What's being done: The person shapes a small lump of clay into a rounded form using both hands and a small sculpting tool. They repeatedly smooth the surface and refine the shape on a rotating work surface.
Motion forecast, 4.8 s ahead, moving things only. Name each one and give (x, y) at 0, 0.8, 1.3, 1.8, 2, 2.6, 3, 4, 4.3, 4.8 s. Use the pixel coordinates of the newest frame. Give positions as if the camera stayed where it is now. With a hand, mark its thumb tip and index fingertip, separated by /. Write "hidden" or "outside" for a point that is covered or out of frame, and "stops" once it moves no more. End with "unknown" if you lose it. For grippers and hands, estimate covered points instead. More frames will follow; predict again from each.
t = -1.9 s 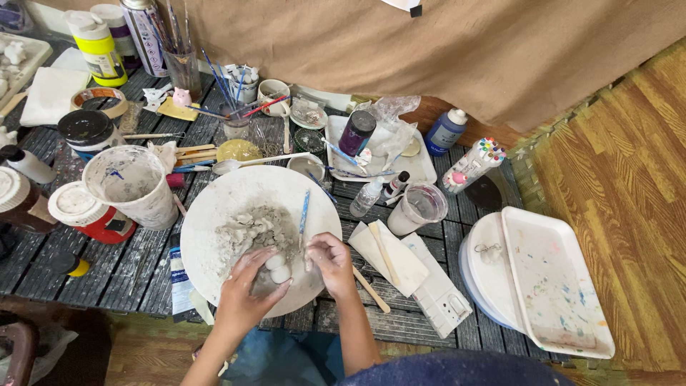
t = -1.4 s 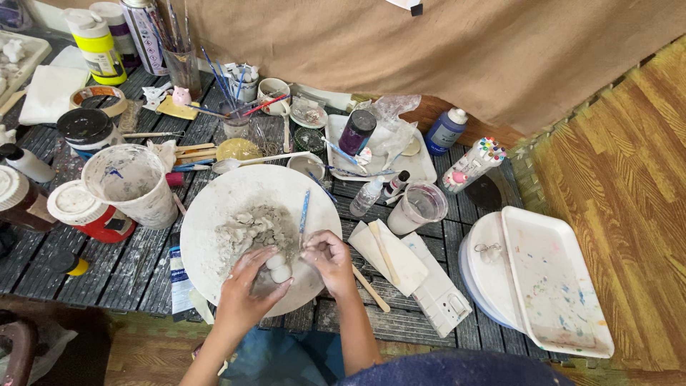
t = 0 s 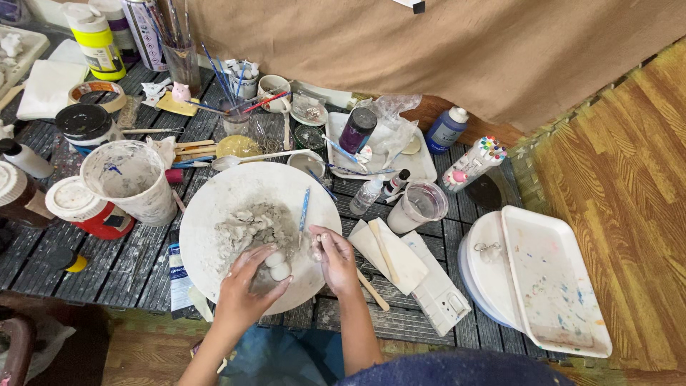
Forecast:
small bit of grey clay: (316, 248) (306, 254) (308, 253) (310, 256) (308, 257) (307, 257) (307, 249) (294, 256) stops
right hand: (324, 236)/(311, 229) (309, 250)/(311, 239) (313, 244)/(309, 241) (311, 249)/(313, 237) (312, 245)/(309, 239) (310, 246)/(308, 237) (314, 243)/(308, 241) (299, 259)/(296, 251) stops

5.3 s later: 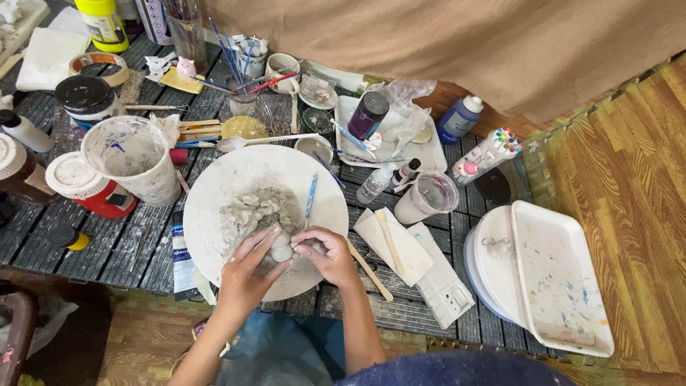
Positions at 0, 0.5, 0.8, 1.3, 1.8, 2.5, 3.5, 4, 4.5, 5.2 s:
rounded grey clay figure: (281, 248) (276, 247) (278, 247) (278, 250) (278, 248) (269, 244) (268, 245) (274, 247) (288, 258) (290, 261)
small bit of grey clay: (294, 243) (302, 238) (304, 236) hidden hidden hidden hidden (316, 256) (307, 258) (303, 260)
thin dark blue paintbrush: (331, 173) (331, 173) (331, 173) (331, 173) (366, 162) (336, 242) (339, 174) stops
left hand: (287, 263)/(279, 228) (286, 262)/(272, 228) (287, 264)/(276, 230) (288, 266)/(274, 230) (287, 264)/(272, 229) (283, 259)/(260, 227) (281, 259)/(260, 227) (287, 263)/(267, 228) (295, 277)/(288, 240) (293, 280)/(290, 242)
right hand: (299, 249)/(296, 241) (308, 243)/(306, 233) (307, 242)/(305, 232) (341, 220)/(341, 210) (383, 172)/(380, 166) (379, 240)/(365, 240) (347, 192)/(369, 175) (314, 259)/(318, 251) (312, 265)/(313, 250) (307, 264)/(306, 256)

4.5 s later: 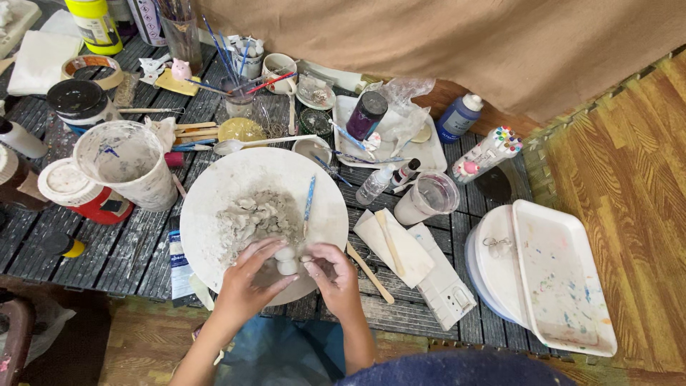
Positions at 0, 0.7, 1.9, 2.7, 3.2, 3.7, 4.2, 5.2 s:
right hand: (310, 266)/(311, 251) (305, 265)/(304, 257) (304, 268)/(303, 252) (306, 266)/(304, 256) (310, 261)/(307, 251) (306, 264)/(302, 255) (297, 258)/(295, 248) (300, 262)/(298, 255)

